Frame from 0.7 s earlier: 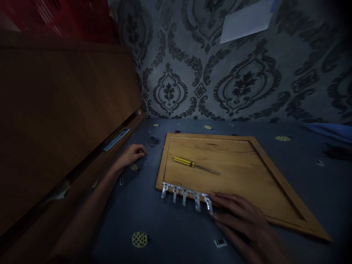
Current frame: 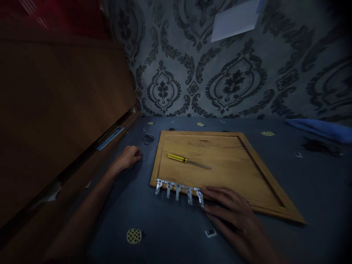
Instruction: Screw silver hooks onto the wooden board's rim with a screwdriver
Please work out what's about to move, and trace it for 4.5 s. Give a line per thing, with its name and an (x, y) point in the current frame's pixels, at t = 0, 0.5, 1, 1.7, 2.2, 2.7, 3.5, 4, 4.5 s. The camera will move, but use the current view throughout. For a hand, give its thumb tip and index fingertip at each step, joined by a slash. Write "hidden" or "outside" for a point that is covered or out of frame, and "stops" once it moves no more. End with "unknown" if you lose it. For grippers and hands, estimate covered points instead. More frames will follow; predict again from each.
small silver screw: hidden hidden hidden (193, 179) hidden hidden hidden hidden (211, 196)
left hand: (144, 157)/(143, 152) (145, 152)/(144, 149) (156, 156)/(152, 156) (203, 189)/(205, 192) (202, 191)/(203, 193) (202, 192)/(204, 196) (205, 192)/(204, 194) (203, 189)/(203, 192) (203, 195)/(210, 197)

